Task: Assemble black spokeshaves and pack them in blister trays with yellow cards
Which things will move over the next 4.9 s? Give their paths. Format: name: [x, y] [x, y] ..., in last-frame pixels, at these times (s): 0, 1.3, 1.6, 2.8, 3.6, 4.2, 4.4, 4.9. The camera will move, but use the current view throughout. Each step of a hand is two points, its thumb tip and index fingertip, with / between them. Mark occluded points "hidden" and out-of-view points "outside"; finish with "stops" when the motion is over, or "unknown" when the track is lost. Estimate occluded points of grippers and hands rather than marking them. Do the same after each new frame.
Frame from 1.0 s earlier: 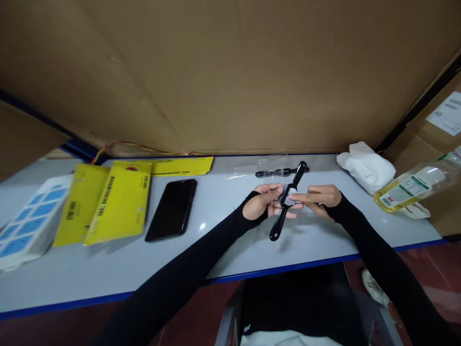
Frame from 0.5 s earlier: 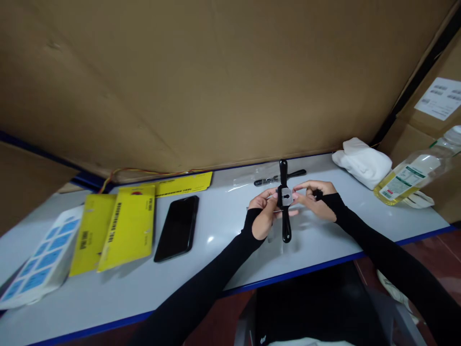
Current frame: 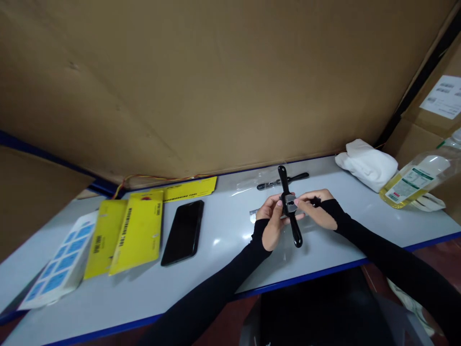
black spokeshave body: [290, 205] [289, 211] [284, 208] hidden [270, 194] [272, 195] [274, 198] [282, 201]
silver spokeshave blade: [290, 203] [292, 210] [286, 207] hidden [272, 193] [274, 193] [276, 196] [282, 198]
small black cap iron: [316, 202] [313, 202] [309, 202] [298, 204] [300, 203] [297, 198] [295, 197] [286, 200]
left hand: [286, 199]/[287, 198] [293, 208]/[288, 201] [286, 202]/[280, 200] unknown
right hand: [294, 202]/[295, 209] [293, 205]/[295, 212] [302, 197]/[300, 192] [300, 207]/[298, 205] [288, 210]/[288, 203] [292, 207]/[284, 198] [293, 204]/[290, 202] [287, 196]/[288, 191]

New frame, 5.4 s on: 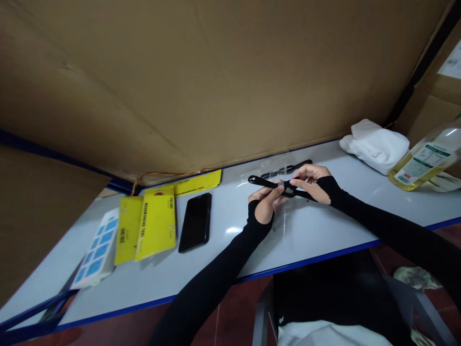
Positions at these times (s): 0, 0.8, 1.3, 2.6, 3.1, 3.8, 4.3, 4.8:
black spokeshave body: [286, 189] [288, 189] [294, 197] [289, 192] stops
small black cap iron: [289, 187] [290, 186] [297, 195] [291, 191] stops
left hand: [285, 185]/[281, 185] [287, 186]/[283, 184] [295, 192]/[291, 189] [288, 186]/[284, 185] stops
right hand: [288, 182]/[294, 181] [290, 179]/[293, 181] [295, 196]/[289, 183] [294, 193]/[287, 186] [292, 194]/[286, 185] [293, 191]/[289, 184] [292, 193]/[289, 181] [292, 197]/[293, 188]

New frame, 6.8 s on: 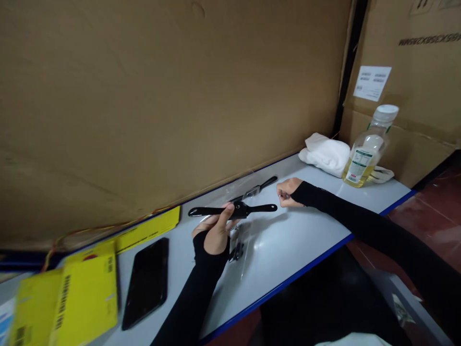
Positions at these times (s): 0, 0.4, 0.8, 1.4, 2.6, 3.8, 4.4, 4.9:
black spokeshave body: [236, 210] [248, 209] stops
small black cap iron: [240, 209] [251, 207] hidden hidden hidden hidden hidden hidden
small silver thumb screw: [280, 196] [254, 205] [248, 205] [249, 208] [250, 205] [245, 208] [248, 207] [249, 207]
left hand: [235, 202]/[231, 206] [245, 200]/[245, 202] [245, 202]/[245, 202] [245, 204]/[246, 204] [243, 203]/[244, 202] [243, 204]/[245, 203] stops
right hand: [284, 197]/[282, 196] [256, 208]/[261, 203] [248, 210]/[253, 207] [251, 211]/[262, 216] [252, 208]/[257, 210] [253, 208]/[248, 211] [251, 210]/[258, 212] [247, 212]/[263, 215]

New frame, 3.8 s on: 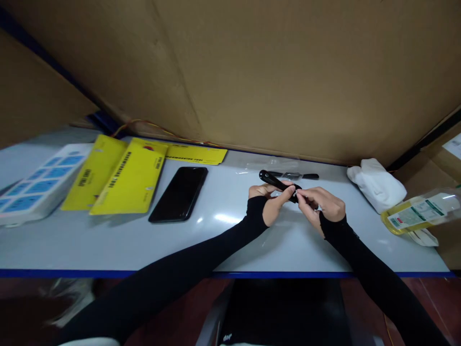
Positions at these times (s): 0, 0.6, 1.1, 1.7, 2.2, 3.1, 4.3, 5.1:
right hand: [302, 195]/[298, 195] [298, 195]/[300, 201] [294, 195]/[304, 206] [296, 193]/[301, 205] [298, 195]/[296, 194] [295, 197]/[305, 210] [300, 195]/[297, 194] [306, 205]/[302, 184]

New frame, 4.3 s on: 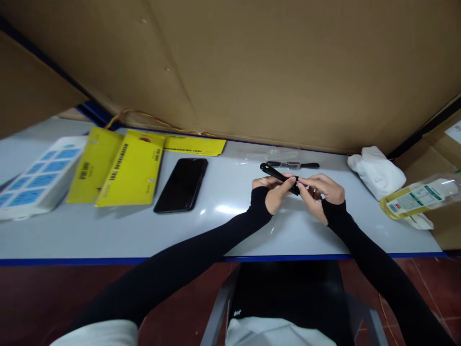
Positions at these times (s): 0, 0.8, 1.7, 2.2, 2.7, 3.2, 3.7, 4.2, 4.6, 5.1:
right hand: [301, 183]/[298, 182] [307, 193]/[303, 172] [310, 193]/[299, 177] [312, 197]/[303, 192] [312, 198]/[303, 193] [313, 197]/[301, 172] [313, 198]/[302, 189] [314, 197]/[309, 198] [306, 195]/[297, 180] [303, 181]/[303, 178]

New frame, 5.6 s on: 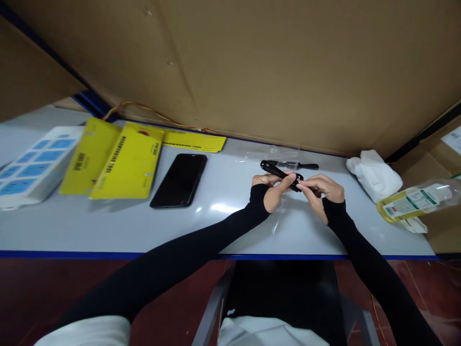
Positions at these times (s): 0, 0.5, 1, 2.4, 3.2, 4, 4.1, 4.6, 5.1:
black spokeshave body: [295, 182] [298, 184] [296, 182] [310, 177] [312, 176] [320, 174] [314, 187] [302, 216] [293, 216]
small black cap iron: hidden hidden hidden hidden [312, 175] [321, 173] [315, 187] [302, 215] [295, 215]
small silver thumb screw: [297, 181] [302, 181] hidden hidden hidden hidden hidden [302, 213] hidden
clear plastic blister tray: hidden hidden hidden [274, 200] [277, 176] [285, 185] [291, 190] [286, 225] [281, 226]
left hand: [298, 174]/[294, 177] [301, 176]/[298, 179] [300, 173]/[297, 179] [264, 168]/[268, 152] [282, 167]/[274, 163] [296, 178]/[284, 177] [301, 191]/[292, 188] [309, 208]/[310, 210] [309, 212]/[312, 208]
right hand: [301, 184]/[299, 188] [301, 182]/[305, 184] [300, 180]/[306, 186] [309, 171]/[310, 181] [313, 176]/[316, 178] [324, 180]/[322, 175] [325, 195]/[316, 183] [308, 212]/[309, 206] [301, 201]/[306, 201]

